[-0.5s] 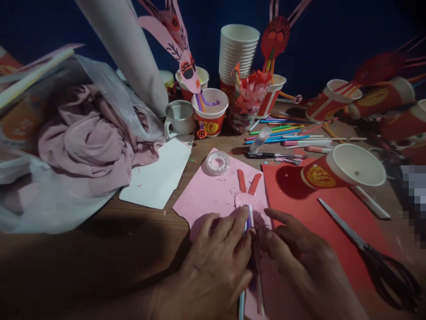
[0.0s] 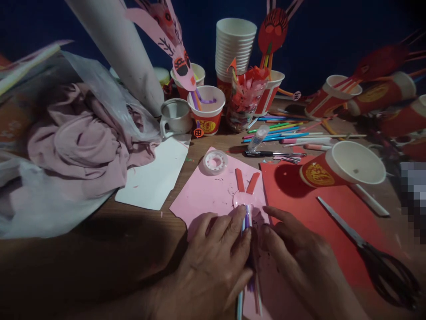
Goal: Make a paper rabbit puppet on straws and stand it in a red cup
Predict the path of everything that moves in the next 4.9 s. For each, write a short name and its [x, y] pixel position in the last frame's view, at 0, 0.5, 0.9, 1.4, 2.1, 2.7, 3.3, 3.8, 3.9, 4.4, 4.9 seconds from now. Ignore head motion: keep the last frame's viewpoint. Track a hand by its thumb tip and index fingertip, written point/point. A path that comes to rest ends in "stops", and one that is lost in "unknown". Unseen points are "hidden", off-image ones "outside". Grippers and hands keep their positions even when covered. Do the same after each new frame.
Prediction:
left hand: [254, 268]/[251, 231] [255, 268]/[254, 232] [248, 268]/[248, 244] [254, 268]/[250, 240] [248, 263]/[247, 243] [248, 259]/[250, 221] [221, 220]/[242, 209] [221, 219]/[243, 206] [220, 218]/[242, 205] [226, 217]/[240, 207] [227, 219]/[239, 208]
right hand: [268, 228]/[261, 211] [275, 226]/[268, 209] [263, 250]/[252, 231] [261, 239]/[255, 216] [251, 241]/[250, 229] [256, 236]/[253, 227] [262, 235]/[253, 229] [266, 234]/[256, 231] [264, 234]/[255, 231] [257, 233]/[253, 227] [259, 250]/[255, 229]

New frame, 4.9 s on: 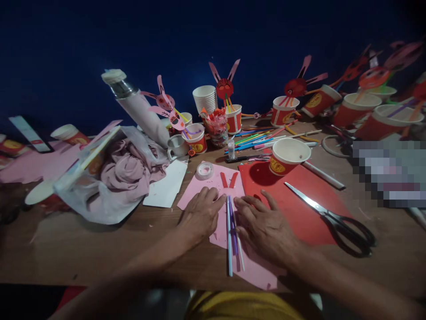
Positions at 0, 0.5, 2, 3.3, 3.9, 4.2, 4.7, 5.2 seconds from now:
pink paper rabbit puppet on straws: [229, 205] [229, 205] [233, 196] [231, 213] [230, 199] [235, 201] [234, 202] [229, 203]
left hand: [214, 206]/[225, 200] [213, 208]/[225, 201] [210, 194]/[213, 188] [222, 202]/[216, 212] [223, 189]/[216, 197] [224, 190]/[219, 197] [236, 194]/[233, 196] [235, 194]/[228, 199]
right hand: [237, 223]/[235, 211] [249, 215]/[242, 201] [247, 210]/[236, 198] [250, 214]/[256, 225] [247, 204]/[241, 197] [232, 203]/[228, 201] [230, 203]/[233, 205] [228, 202]/[235, 207]

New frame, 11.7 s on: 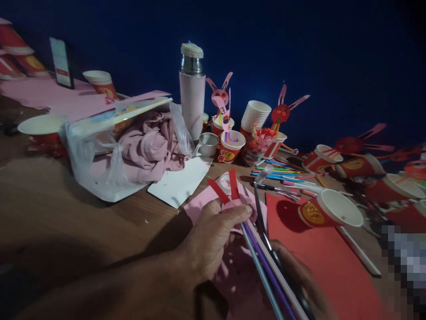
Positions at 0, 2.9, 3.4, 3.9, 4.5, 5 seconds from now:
pink paper rabbit puppet on straws: [245, 227] [247, 224] [250, 227] [254, 238] [263, 236] [266, 234]
left hand: [252, 209]/[250, 208] [256, 209]/[250, 213] [259, 210]/[251, 212] [266, 218]/[254, 220] [264, 204]/[256, 218] [266, 214]/[259, 224]

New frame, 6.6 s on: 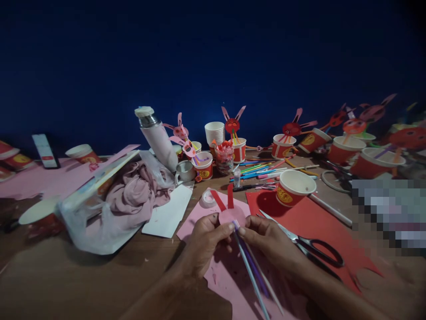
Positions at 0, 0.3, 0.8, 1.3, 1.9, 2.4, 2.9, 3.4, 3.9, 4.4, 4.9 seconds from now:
pink paper rabbit puppet on straws: [236, 230] [229, 217] [238, 203] [227, 215] [224, 223] [222, 226] [223, 225] [224, 224] [224, 224] [228, 217] [226, 212]
left hand: [239, 222]/[236, 226] [228, 210]/[224, 213] [203, 196]/[216, 198] [216, 204]/[218, 209] [213, 198]/[217, 207] [213, 198]/[218, 210] [222, 211]/[221, 217] [226, 215]/[223, 219] [226, 215]/[223, 219] [227, 209]/[227, 212] [229, 209]/[227, 214]
right hand: [238, 228]/[243, 237] [238, 240]/[242, 238] [249, 217]/[239, 228] [239, 231]/[233, 241] [228, 244]/[226, 252] [228, 246]/[225, 255] [227, 246]/[223, 255] [228, 241]/[225, 253] [228, 248]/[230, 259] [230, 242]/[232, 252] [238, 236]/[231, 234]

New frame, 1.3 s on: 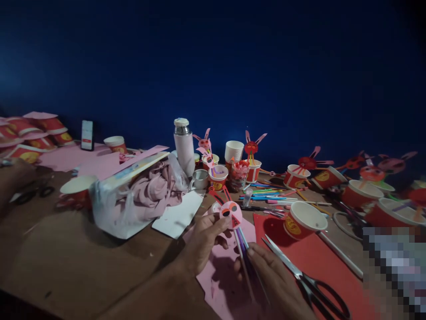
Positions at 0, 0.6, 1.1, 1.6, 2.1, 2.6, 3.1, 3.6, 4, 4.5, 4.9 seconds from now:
pink paper rabbit puppet on straws: [238, 230] [234, 237] [232, 239] [232, 239] [234, 239] [233, 238] [237, 232] [236, 227] [250, 219] [259, 214] [263, 223]
left hand: [231, 216]/[231, 222] [228, 210]/[229, 220] [228, 210]/[231, 223] [234, 224]/[231, 231] [238, 230]/[233, 233] [237, 230]/[232, 233] [239, 224]/[236, 228] [239, 225]/[236, 230] [254, 217]/[248, 221] [268, 208]/[261, 215] [281, 225]/[273, 231]
right hand: [248, 248]/[238, 257] [236, 259]/[230, 267] [234, 260]/[228, 270] [234, 260]/[228, 269] [236, 256]/[230, 267] [235, 262]/[234, 275] [237, 257]/[236, 268] [245, 254]/[239, 250] [260, 254]/[259, 265] [271, 245]/[269, 250] [275, 259]/[269, 266]

